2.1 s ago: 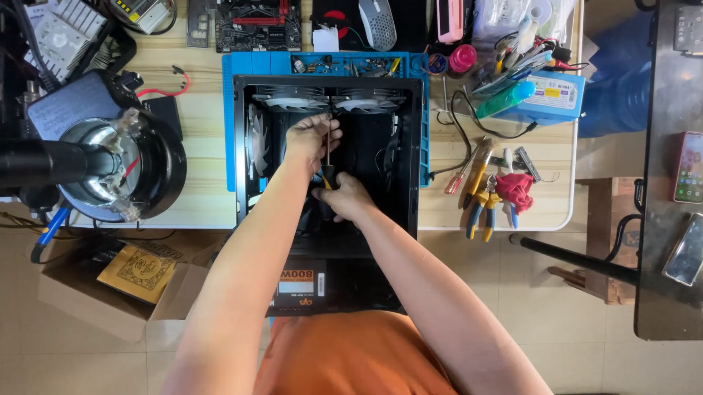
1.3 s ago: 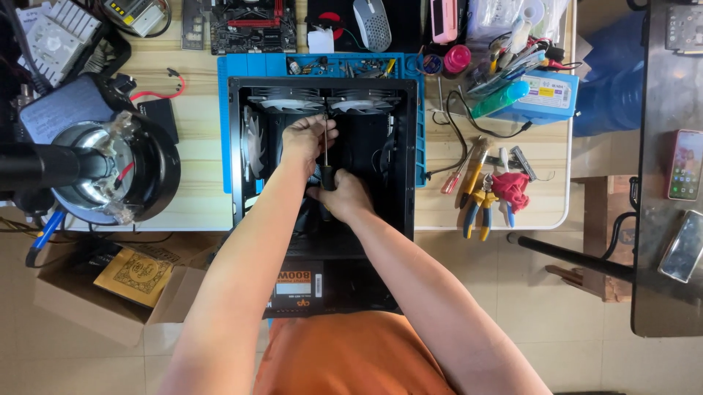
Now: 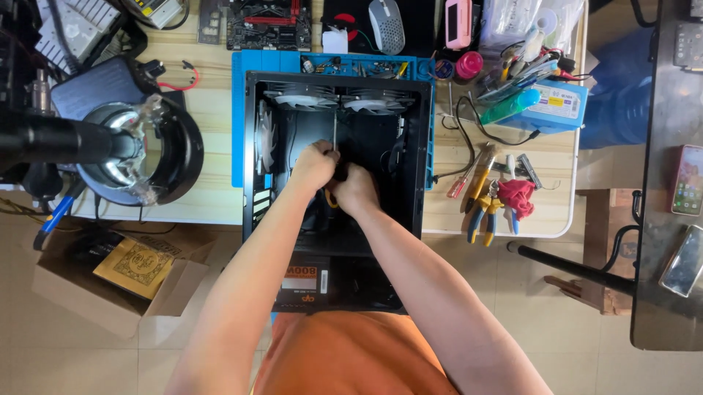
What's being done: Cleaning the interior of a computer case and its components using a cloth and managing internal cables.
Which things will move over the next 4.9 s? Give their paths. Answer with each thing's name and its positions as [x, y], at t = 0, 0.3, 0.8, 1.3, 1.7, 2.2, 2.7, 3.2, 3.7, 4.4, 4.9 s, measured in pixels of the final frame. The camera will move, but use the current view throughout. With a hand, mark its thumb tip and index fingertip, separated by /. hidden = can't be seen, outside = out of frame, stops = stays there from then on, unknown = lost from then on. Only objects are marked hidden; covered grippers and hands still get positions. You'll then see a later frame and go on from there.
yellow and black screwdriver: [334, 159] [333, 158] [332, 156] [335, 159] [339, 164] [392, 174] [403, 168] [405, 167] [408, 165] [404, 164] [402, 167]
left hand: [337, 155]/[336, 148] [339, 160]/[339, 154] [341, 159]/[333, 151] [346, 160]/[336, 150] [346, 146]/[347, 147] [402, 146]/[406, 141] [411, 135]/[410, 108] [410, 135]/[410, 107] [415, 131]/[409, 105] [406, 196]/[403, 199] [407, 202]/[402, 204]
right hand: [330, 181]/[331, 172] [330, 182]/[331, 173] [332, 179]/[331, 174] [332, 174]/[336, 168] [329, 170]/[329, 176] [378, 228]/[365, 215] [403, 219]/[378, 212] [410, 220]/[385, 213] [423, 218]/[390, 213] [388, 233]/[375, 228] [389, 230]/[411, 187]

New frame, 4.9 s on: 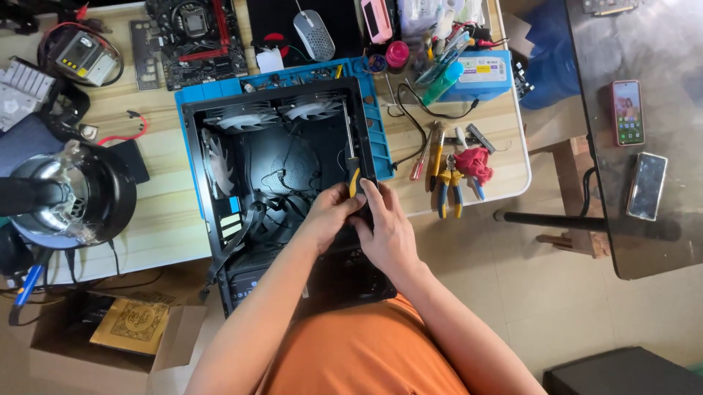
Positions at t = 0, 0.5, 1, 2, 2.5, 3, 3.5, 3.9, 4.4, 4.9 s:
yellow and black screwdriver: [353, 162] [354, 162] [352, 161] [353, 160] [354, 160] [349, 161] [305, 177] [236, 192] [229, 189] [228, 188]
left hand: [366, 194]/[362, 198] [366, 200]/[365, 197] [362, 197]/[366, 188] [371, 194]/[363, 182] [364, 197]/[367, 187] [359, 197]/[356, 190] [319, 220]/[310, 206] [235, 168]/[221, 148] [226, 167]/[215, 157] [222, 163]/[213, 157]
right hand: [356, 224]/[364, 179] [359, 219]/[365, 184] [355, 224]/[364, 182] [358, 219]/[366, 181] [360, 219]/[365, 182] [352, 220]/[364, 183] [306, 235]/[314, 197] [234, 238]/[242, 221] [226, 236]/[232, 214] [228, 231]/[230, 209]

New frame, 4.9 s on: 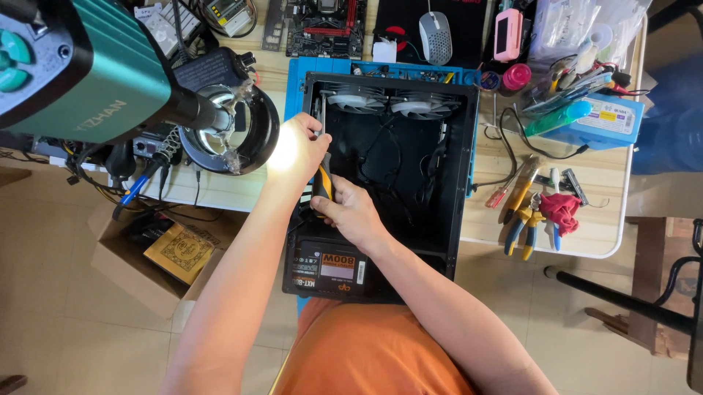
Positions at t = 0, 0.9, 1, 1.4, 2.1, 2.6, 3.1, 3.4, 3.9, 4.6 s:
yellow and black screwdriver: [323, 160] [319, 157] [318, 155] [322, 154] [353, 176] [374, 170] stops
left hand: [326, 136]/[318, 128] [321, 113]/[311, 71] [316, 103]/[314, 67] [286, 137]/[292, 136] [317, 106]/[322, 83] [384, 137]/[386, 126] [384, 132]/[385, 122] stops
right hand: [312, 200]/[317, 180] [296, 195]/[319, 188] [298, 194]/[316, 190] [304, 190]/[321, 186] [354, 216]/[357, 204] [358, 198]/[378, 182] [367, 199]/[381, 183] [367, 200]/[380, 185] [375, 198]/[382, 187] [370, 201]/[387, 184]

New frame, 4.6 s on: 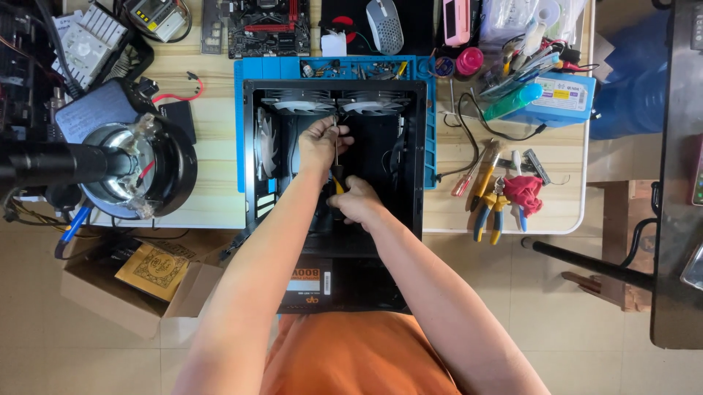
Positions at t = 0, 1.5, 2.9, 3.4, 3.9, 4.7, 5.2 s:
yellow and black screwdriver: [336, 169] [334, 200] [433, 202] [428, 214] stops
flat black power cable: [242, 241] [242, 241] [242, 241] [306, 192] [269, 210] [243, 230] [323, 249]
left hand: [335, 127]/[337, 118] [273, 170]/[239, 141] [266, 147]/[251, 139] [303, 191]/[305, 181] [267, 213]/[275, 193] [242, 218]/[250, 197] [316, 230]/[301, 220]
right hand: [328, 203]/[347, 182] [329, 200]/[328, 194] [423, 209]/[445, 197] [445, 214]/[454, 206] [357, 230]/[357, 232] [349, 234]/[348, 232] [313, 265]/[327, 249]

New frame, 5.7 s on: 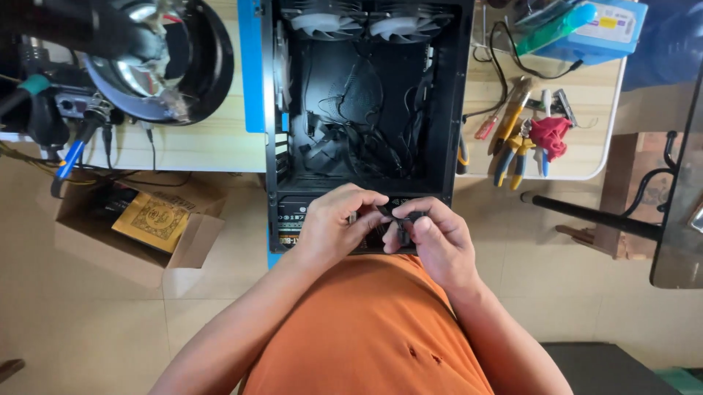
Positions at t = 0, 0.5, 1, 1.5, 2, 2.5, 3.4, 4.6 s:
flat black power cable: [393, 215] [439, 221] [440, 250] [448, 217] [395, 170] [374, 107] [345, 113] [473, 210]
left hand: [386, 214]/[386, 199] [396, 206]/[402, 184] [379, 164]/[382, 147] [352, 170]/[357, 164] [349, 150]/[350, 135] [311, 156]/[319, 150] [260, 46]/[269, 44] [266, 38]/[230, 8]
right hand: [418, 221]/[393, 214] [452, 226]/[447, 217] [528, 246]/[506, 228] [520, 235]/[514, 219] [443, 161]/[444, 145] [410, 84]/[422, 73] [333, 129]/[343, 84] [449, 191]/[440, 192]

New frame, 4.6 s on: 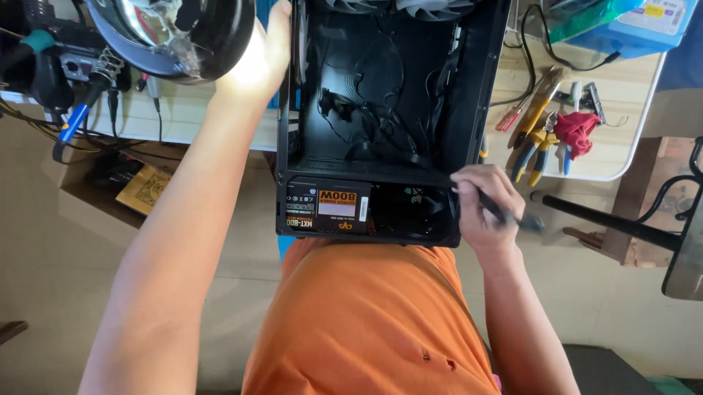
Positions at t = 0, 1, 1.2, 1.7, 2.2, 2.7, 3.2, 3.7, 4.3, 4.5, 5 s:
flat black power cable: [489, 204] [388, 254] [355, 252] [285, 245] [273, 243] [290, 248] [296, 251] [296, 253] [297, 239] hidden hidden
bundle of black internal cables: [371, 121] [371, 121] [371, 121] [371, 121] [371, 121] [371, 121] [368, 114] [365, 107] [368, 99] [365, 100] [361, 89]
left hand: [282, 4]/outside [356, 165]/[373, 169] [353, 155]/[363, 161] [306, 142]/[317, 135] [307, 143]/[319, 135] [322, 156]/[327, 152] [320, 159]/[326, 152] [315, 160]/[335, 154] [351, 126]/[349, 131] [348, 137]/[344, 138] [345, 101]/[337, 118]
right hand: [466, 181]/[456, 182] [412, 256]/[417, 226] [412, 235]/[408, 221] [393, 216]/[394, 217] [395, 217]/[400, 222] [378, 153]/[386, 161] [386, 136]/[393, 138] [377, 107]/[380, 113] [380, 86]/[390, 96] [378, 97]/[375, 88] [364, 97]/[368, 99]

